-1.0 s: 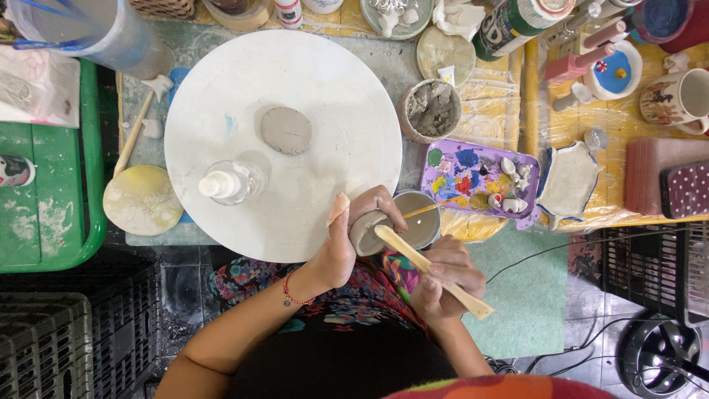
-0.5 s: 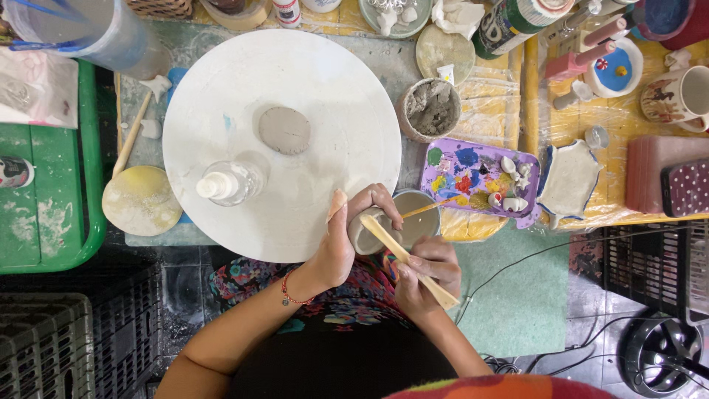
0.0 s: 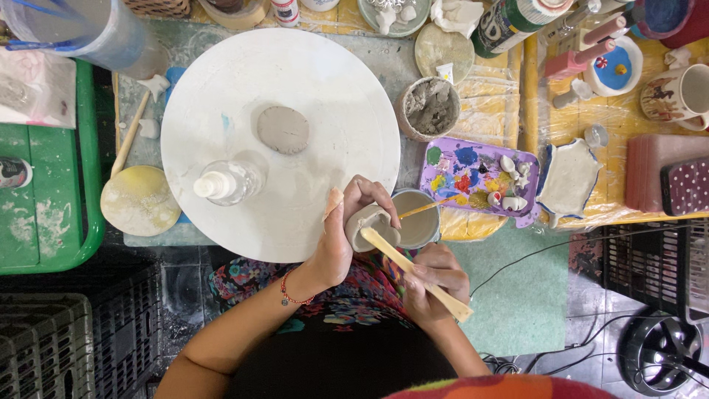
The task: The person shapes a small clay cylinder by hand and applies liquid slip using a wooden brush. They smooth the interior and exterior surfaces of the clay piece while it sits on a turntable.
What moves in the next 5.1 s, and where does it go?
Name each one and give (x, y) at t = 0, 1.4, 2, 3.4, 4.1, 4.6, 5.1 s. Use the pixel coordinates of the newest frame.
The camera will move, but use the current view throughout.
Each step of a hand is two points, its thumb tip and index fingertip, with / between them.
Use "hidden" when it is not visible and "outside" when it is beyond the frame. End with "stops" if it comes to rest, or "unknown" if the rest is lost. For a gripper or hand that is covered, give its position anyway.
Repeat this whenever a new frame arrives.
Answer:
small gray clay cup: (369, 228) (385, 213) (382, 213) (395, 202) (400, 207) (408, 222) (407, 221)
flat wooden modeling tool: (415, 274) (428, 237) (444, 238) (476, 172) stops
left hand: (330, 190)/(381, 209) (397, 243)/(398, 186) (388, 245)/(397, 187) (404, 235)/(396, 161) (406, 244)/(406, 180) (410, 256)/(422, 194) (408, 254)/(422, 195)
right hand: (406, 273)/(423, 271) (440, 243)/(435, 234) (454, 240)/(449, 233) (457, 209)/(472, 177) (419, 257)/(415, 236) (455, 267)/(427, 212) (427, 269)/(413, 220)

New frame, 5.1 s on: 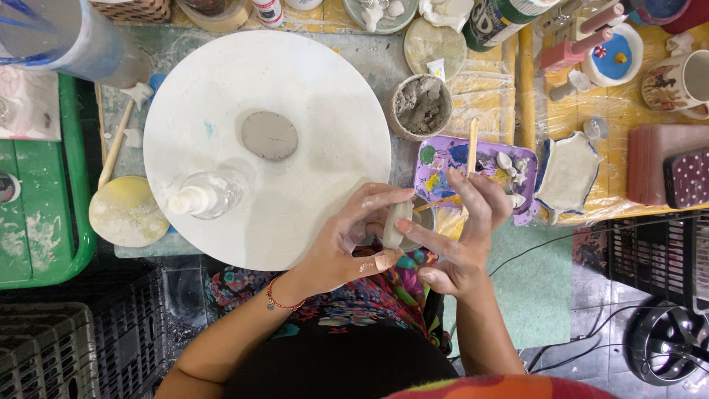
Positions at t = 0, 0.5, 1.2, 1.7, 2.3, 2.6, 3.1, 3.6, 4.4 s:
small gray clay cup: (397, 224) (397, 230) (400, 235) (400, 234) (396, 237) (397, 242) (393, 242) (388, 232) (367, 215)
left hand: (399, 258)/(411, 197) (399, 259)/(412, 200) (397, 268)/(414, 207) (398, 272)/(411, 205) (394, 277)/(407, 206) (394, 281)/(409, 212) (377, 274)/(403, 215) (364, 232)/(395, 216) (338, 198)/(389, 208)
right hand: (418, 272)/(404, 221) (426, 272)/(408, 213) (430, 272)/(413, 209) (432, 297)/(406, 225) (427, 318)/(403, 219) (443, 308)/(403, 215) (445, 324)/(391, 222) (476, 269)/(402, 198) (418, 271)/(396, 205)

